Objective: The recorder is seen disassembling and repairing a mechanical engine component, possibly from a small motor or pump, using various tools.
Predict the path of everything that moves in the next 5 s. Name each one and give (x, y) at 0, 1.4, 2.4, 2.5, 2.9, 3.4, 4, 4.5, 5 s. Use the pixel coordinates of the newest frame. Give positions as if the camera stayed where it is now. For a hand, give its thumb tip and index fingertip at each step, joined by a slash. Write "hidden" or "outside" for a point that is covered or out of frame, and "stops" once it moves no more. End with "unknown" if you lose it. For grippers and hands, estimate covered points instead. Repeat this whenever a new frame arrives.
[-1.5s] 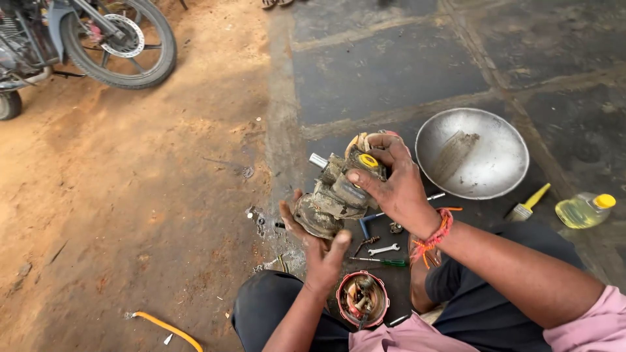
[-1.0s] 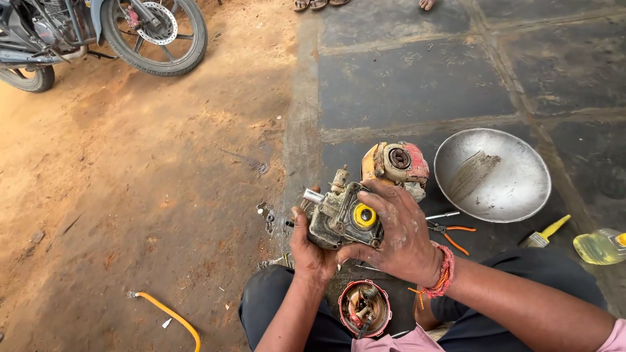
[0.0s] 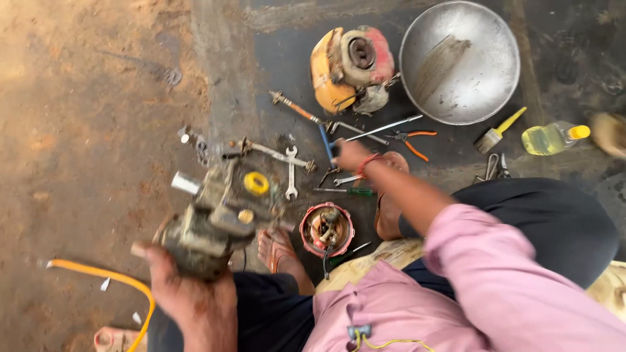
greasy metal pump body with yellow cap: (223, 215) (247, 226) (247, 227) (248, 221) (259, 207) (299, 215) (284, 194) (335, 172) (343, 184)
blue T-handle socket wrench: (364, 135) (431, 75) (409, 85) (409, 90) (426, 76) (451, 85) (415, 34) (456, 39) (437, 70)
left hand: (143, 251)/(170, 223) (173, 248)/(189, 228) (189, 256)/(185, 225) (193, 243)/(190, 215) (201, 223)/(201, 203) (253, 214)/(268, 205) (238, 197)/(250, 183) (289, 171)/(305, 163) (302, 185)/(317, 175)
right hand: (337, 164)/(338, 146) outside (466, 25)/(482, 20) (469, 22)/(499, 17) (510, 18)/(528, 22) outside outside outside outside

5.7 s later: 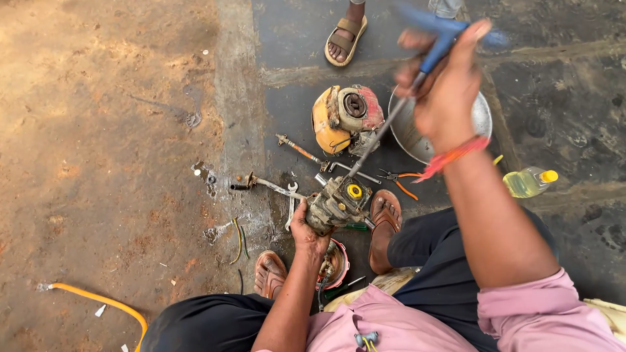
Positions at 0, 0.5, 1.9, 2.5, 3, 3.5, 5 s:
greasy metal pump body with yellow cap: (338, 203) (335, 204) (337, 205) (327, 203) (324, 200) (315, 199) (315, 195)
blue T-handle socket wrench: (401, 103) (398, 106) (427, 105) (376, 173) (382, 174) (437, 181) (463, 151)
left hand: (302, 201)/(316, 194) (300, 202)/(314, 195) (301, 201)/(317, 192) (290, 195)/(304, 188) (290, 195)/(300, 186) (279, 195)/(293, 190) (278, 199)/(289, 187)
right hand: (468, 29)/(418, 33) (438, 59)/(441, 47) (511, 33)/(470, 55) (340, 158)/(346, 162) (352, 170)/(352, 169) (390, 167)/(398, 174) (566, 98)/(533, 112)

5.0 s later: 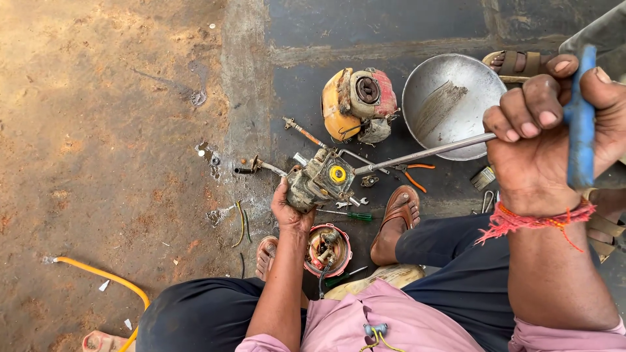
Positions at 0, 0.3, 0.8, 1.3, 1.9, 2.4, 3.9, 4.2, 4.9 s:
greasy metal pump body with yellow cap: (320, 180) (315, 178) (320, 182) (315, 184) (323, 183) (325, 182) (339, 191) (340, 191) (335, 191)
blue T-handle socket wrench: (479, 139) (467, 135) (471, 115) (456, 129) (460, 130) (464, 112) (475, 98) (470, 97) (467, 100)
left hand: (283, 181)/(294, 170) (279, 181)/(292, 171) (282, 182)/(292, 171) (280, 182)/(290, 171) (289, 183)/(300, 175) (290, 180)/(303, 174) (310, 185)/(323, 178) stops
right hand: (595, 87)/(558, 101) (591, 85)/(554, 99) (590, 58)/(566, 85) (538, 75)/(536, 85) (484, 89)/(476, 75) (536, 55)/(506, 50) (522, 56)/(522, 53) (533, 53)/(511, 47) (506, 57)/(501, 54)

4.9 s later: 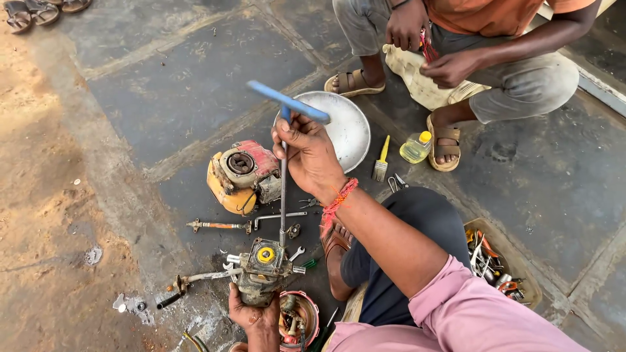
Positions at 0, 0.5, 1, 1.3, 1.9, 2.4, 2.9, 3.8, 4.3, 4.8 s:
blue T-handle socket wrench: (285, 161) (283, 164) (293, 167) (325, 162) (289, 227) (292, 225) stops
right hand: (287, 121)/(284, 119) (291, 126)/(287, 126) (313, 108)/(301, 108) (308, 140)/(306, 134) (275, 242)/(285, 235) (271, 244)/(277, 238) (278, 245)/(279, 238) (273, 242)/(276, 235) (280, 241)/(277, 237) (278, 241)/(278, 236)

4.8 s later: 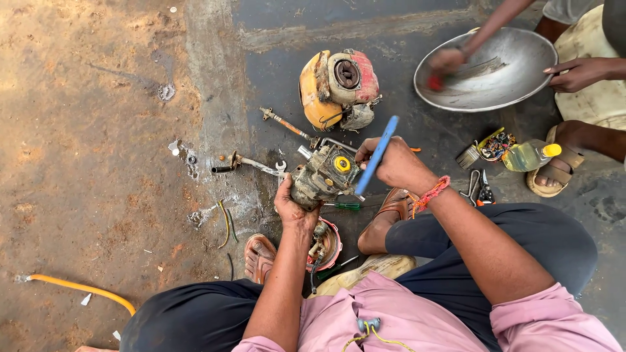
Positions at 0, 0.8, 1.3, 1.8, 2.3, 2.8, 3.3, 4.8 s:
greasy metal pump body with yellow cap: (324, 176) (321, 177) (317, 177) (323, 177) (325, 184) (322, 181) (310, 184) (316, 183)
blue T-handle socket wrench: (385, 159) (410, 151) (419, 146) (486, 156) (471, 150) (470, 131) (455, 168) (442, 130)
right hand: (361, 165)/(361, 160) (390, 156)/(381, 151) (399, 154)/(399, 141) (618, 106)/(576, 104) (586, 90)/(553, 101) (571, 95)/(550, 104) (540, 110)/(530, 107) (503, 85)/(486, 78)

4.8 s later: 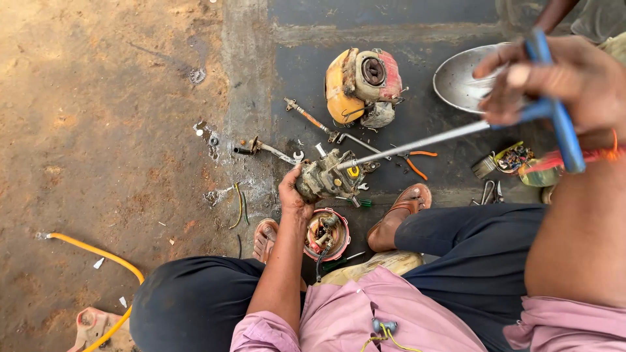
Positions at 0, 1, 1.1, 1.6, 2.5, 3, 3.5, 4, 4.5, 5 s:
greasy metal pump body with yellow cap: (330, 178) (327, 176) (328, 176) (332, 173) (340, 179) (343, 180) (346, 181) (345, 179) (341, 174) (331, 179)
blue T-handle socket wrench: (465, 130) (455, 84) (465, 101) (444, 93) (446, 101) (446, 85) (448, 83) (460, 84) (418, 117) (380, 170)
left hand: (298, 165)/(308, 159) (299, 163)/(309, 159) (298, 162)/(308, 158) (302, 164)/(315, 160) (310, 173)/(321, 166) (310, 174)/(320, 169) (313, 175)/(321, 168) (313, 172)/(322, 166) (308, 169)/(317, 163) (308, 166)/(316, 161)
right hand: (531, 89)/(514, 81) (510, 34)/(505, 20) (513, 38)/(493, 32) (520, 31)/(496, 14) (509, 40)/(482, 36) (496, 42)/(497, 43) (520, 43)/(497, 43) (523, 42)/(492, 41) (416, 105)/(403, 109) (356, 158)/(356, 169)

